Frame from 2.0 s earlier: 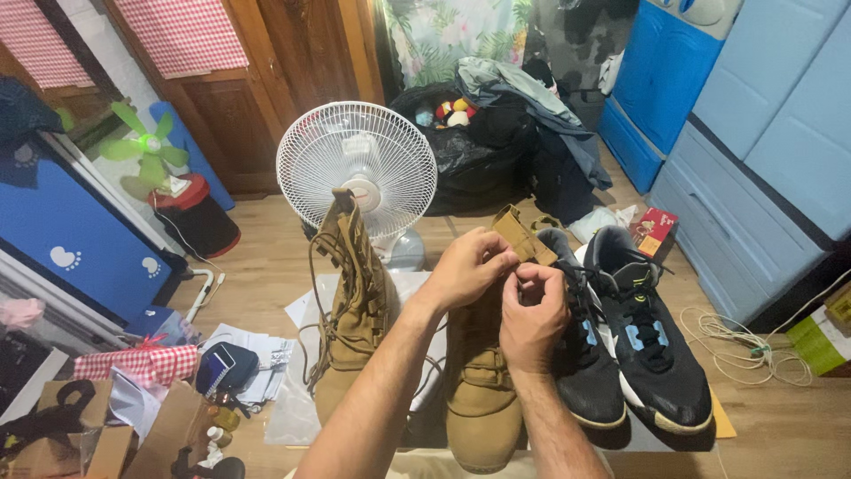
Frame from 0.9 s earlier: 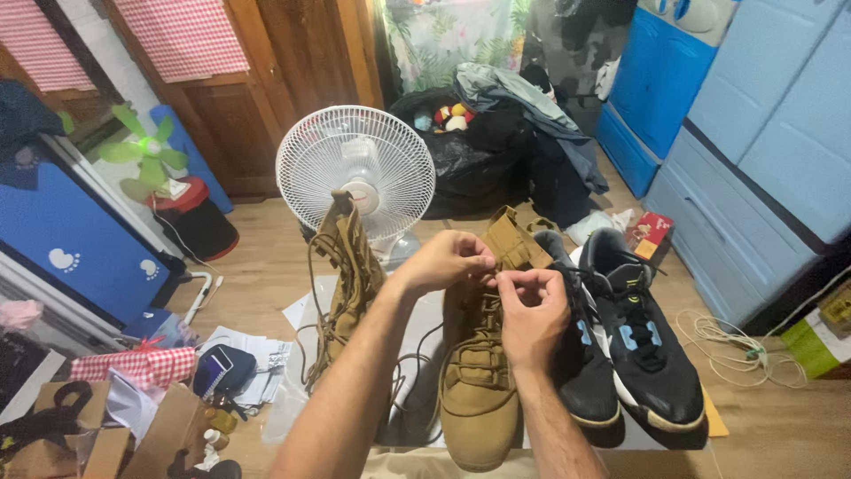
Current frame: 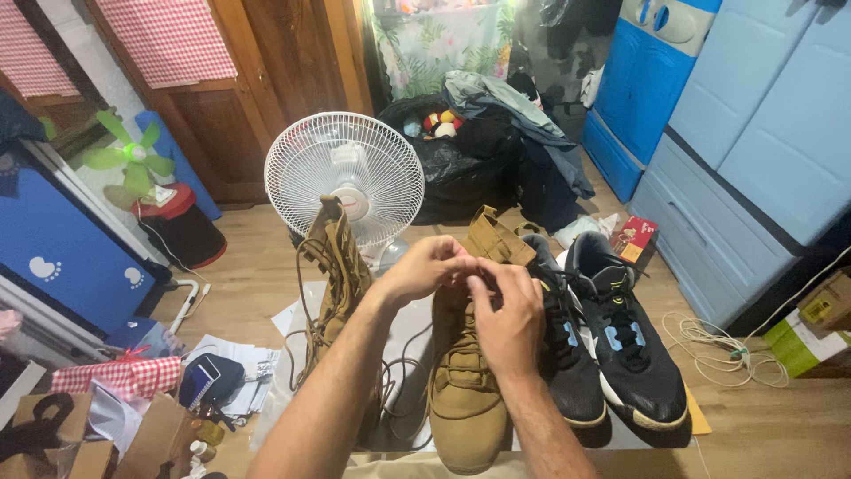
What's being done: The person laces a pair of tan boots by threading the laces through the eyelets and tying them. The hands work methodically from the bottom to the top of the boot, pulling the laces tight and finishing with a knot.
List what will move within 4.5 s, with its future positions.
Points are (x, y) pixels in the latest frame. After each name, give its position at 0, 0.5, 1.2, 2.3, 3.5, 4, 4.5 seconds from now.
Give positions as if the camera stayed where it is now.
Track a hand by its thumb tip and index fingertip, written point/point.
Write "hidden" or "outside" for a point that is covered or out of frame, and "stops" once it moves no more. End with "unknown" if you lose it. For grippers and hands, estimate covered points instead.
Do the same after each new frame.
brown bootlace: (473, 273) (454, 249) (432, 351) (423, 251) (449, 297) (460, 301) (513, 314)
left hand: (470, 260)/(467, 264) (360, 197)/(373, 203) (453, 287)/(460, 267) (373, 242)/(397, 238) (441, 298)/(439, 299) (470, 340)/(478, 347) (468, 332)/(482, 327)
right hand: (473, 281)/(481, 264) (469, 275)/(482, 269) (411, 340)/(415, 322) (452, 312)/(487, 255) (459, 324)/(492, 257) (463, 337)/(455, 328) (586, 322)/(557, 330)

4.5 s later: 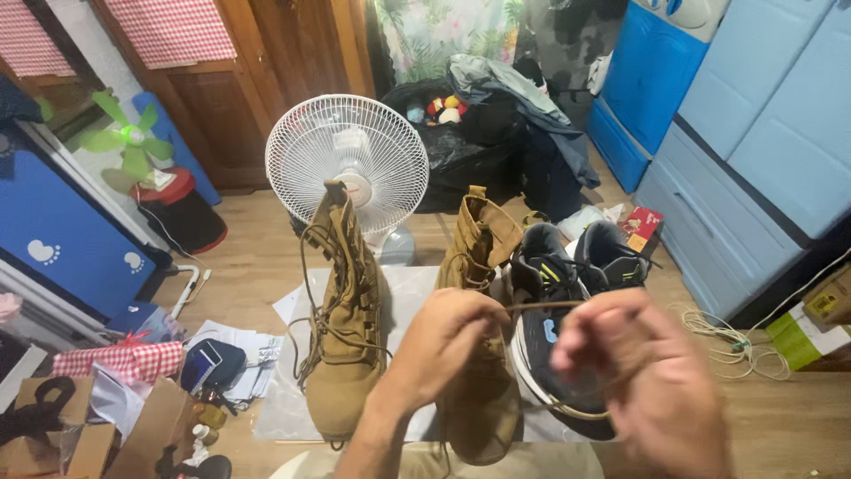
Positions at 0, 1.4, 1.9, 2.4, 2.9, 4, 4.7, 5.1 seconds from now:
brown bootlace: (532, 306) (494, 280) (463, 265) (495, 283) (490, 285) (483, 273) (464, 278) (457, 278)
left hand: (484, 323)/(498, 318) (464, 281)/(490, 271) (358, 272)/(381, 264) (488, 285)/(486, 255) (489, 286)/(489, 258) (470, 254)/(460, 262) (448, 263)/(452, 283) (447, 263)/(452, 284)
right hand: (612, 317)/(580, 324) (508, 266)/(500, 257) (546, 268)/(537, 265) (507, 305)/(500, 271) (495, 318)/(493, 286) (493, 276)/(495, 273) (473, 271)/(477, 271) (466, 274)/(470, 270)

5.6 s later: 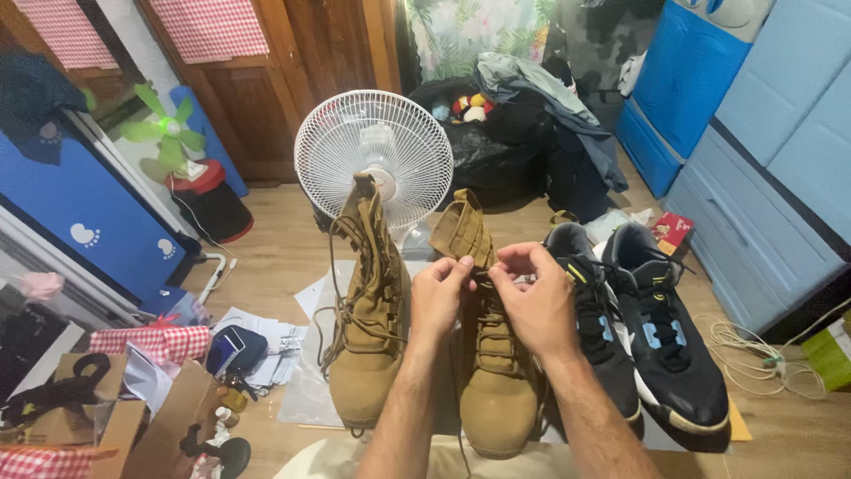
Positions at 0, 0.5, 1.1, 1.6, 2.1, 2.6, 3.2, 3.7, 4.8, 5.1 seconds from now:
brown bootlace: (483, 274) (482, 270) (480, 271) (479, 268) (491, 249) (529, 269) (487, 250) (574, 258) (517, 268) (519, 266)
left hand: (467, 260)/(471, 277) (473, 265)/(480, 277) (454, 250)/(481, 281) (467, 253)/(485, 287) (471, 252)/(481, 282) (502, 252)/(516, 243) (482, 285)/(484, 233) (513, 286)/(508, 247) (496, 265)/(496, 255) (507, 277)/(506, 265)
right hand: (492, 268)/(502, 254) (490, 265)/(497, 255) (493, 267)/(498, 258) (483, 270)/(491, 265) (534, 213)/(532, 210) (645, 209)/(632, 211) (521, 262)/(499, 255) (676, 264)/(629, 263) (545, 271)/(532, 253) (535, 240)/(528, 233)

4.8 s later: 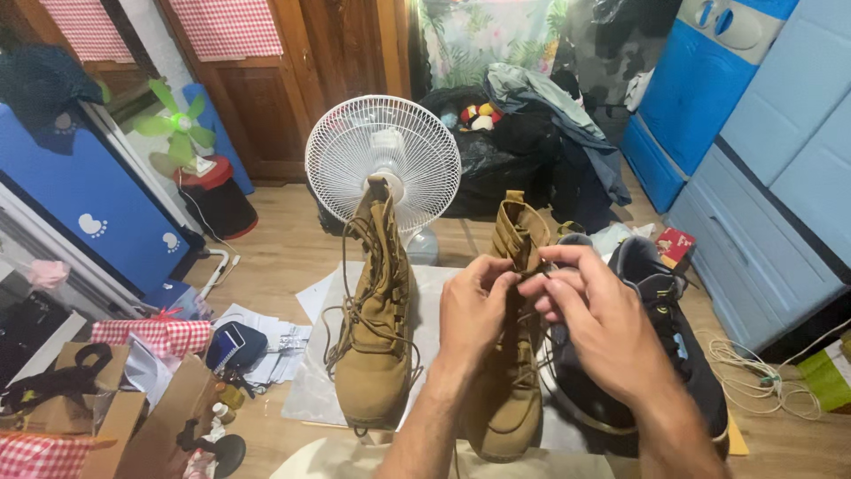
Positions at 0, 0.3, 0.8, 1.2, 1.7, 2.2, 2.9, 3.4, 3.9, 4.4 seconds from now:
brown bootlace: (529, 277) (530, 275) (539, 272) (537, 275) (532, 277) (531, 274) (533, 276) (532, 277) (539, 281) (549, 284)
left hand: (507, 273)/(507, 263) (518, 285)/(517, 273) (519, 246)/(532, 197) (536, 241)/(537, 221) (524, 230)/(510, 211) (520, 233)/(502, 218) (524, 234)/(504, 217) (524, 234)/(506, 221) (532, 260)/(536, 244) (546, 264)/(557, 248)
right hand: (558, 281)/(545, 263) (548, 250)/(541, 243) (556, 252)/(552, 244) (544, 260)/(552, 252) (532, 262)/(547, 253) (533, 261)/(551, 253) (535, 263)/(547, 264) (537, 264)/(552, 265) (543, 263)/(560, 264) (554, 272)/(568, 269)

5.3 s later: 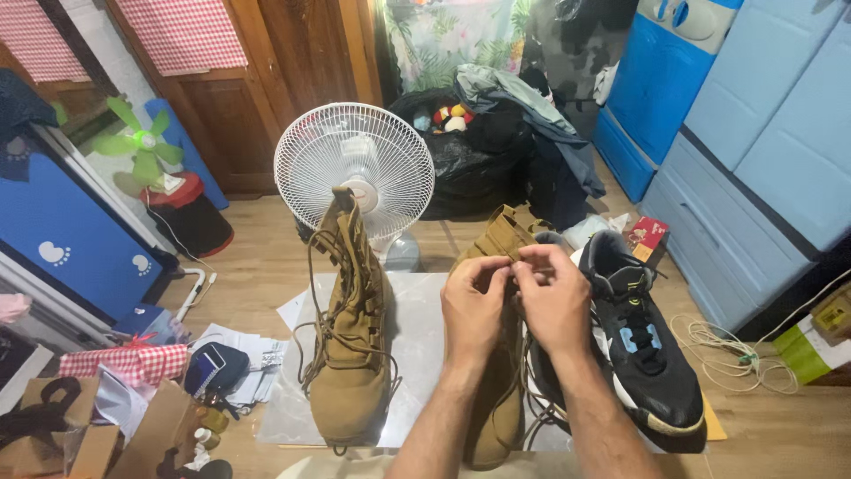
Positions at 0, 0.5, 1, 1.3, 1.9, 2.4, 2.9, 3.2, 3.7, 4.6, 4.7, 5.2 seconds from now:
brown bootlace: (513, 269) (513, 270) (518, 275) (517, 274) (519, 272) (514, 269) (511, 261) (510, 257) (511, 231) (486, 286) (494, 294) (457, 303)
left hand: (504, 267)/(501, 258) (505, 272)/(500, 262) (509, 276)/(507, 265) (507, 270)/(498, 267) (509, 269)/(501, 265) (508, 269)/(496, 255) (501, 263)/(488, 247) (499, 260)/(490, 247) (511, 252)/(504, 242) (415, 259)/(422, 250) (435, 270)/(434, 248) (485, 240)/(495, 229)
right hand: (520, 266)/(525, 258) (516, 265)/(528, 260) (523, 265)/(530, 263) (525, 263)/(529, 262) (528, 264)/(525, 257) (525, 260)/(520, 253) (522, 248)/(512, 240) (518, 247)/(512, 239) (542, 209)/(532, 213) (518, 238)/(500, 236) (532, 236)/(509, 237) (465, 336)/(445, 307)

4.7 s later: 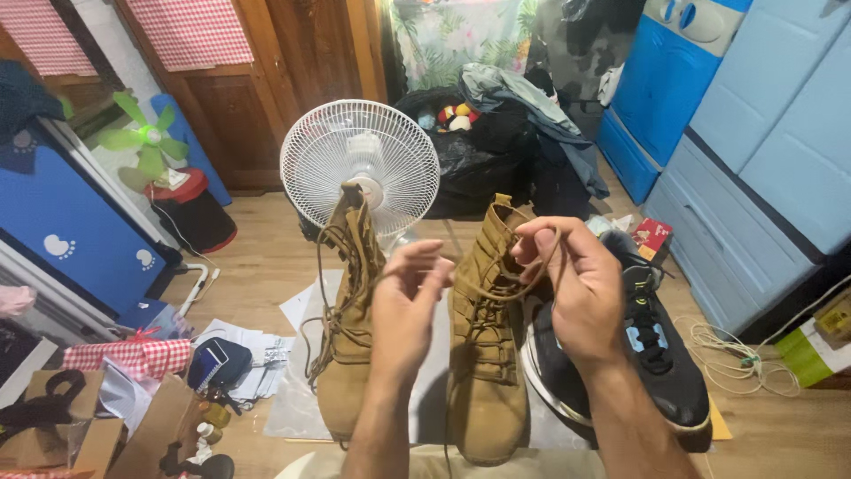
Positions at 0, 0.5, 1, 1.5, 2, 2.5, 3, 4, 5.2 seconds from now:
brown bootlace: (505, 290) (470, 298) (469, 229) (429, 314) (501, 293) (507, 274) (526, 255) (549, 273) (479, 268)
left hand: (446, 265)/(445, 244) (498, 236)/(507, 226) (442, 232)/(454, 217) (484, 317)/(463, 273) (400, 284)/(424, 266) (499, 314)/(495, 271) (439, 276)/(430, 287) (507, 230)/(494, 230) (447, 265)/(459, 266)
right hand: (545, 233)/(522, 233) (478, 330)/(459, 301) (506, 321)/(512, 291) (491, 340)/(487, 307) (559, 318)/(546, 297) (557, 285)/(536, 266) (647, 267)/(632, 255) (541, 287)/(520, 287) (484, 268)/(485, 260)

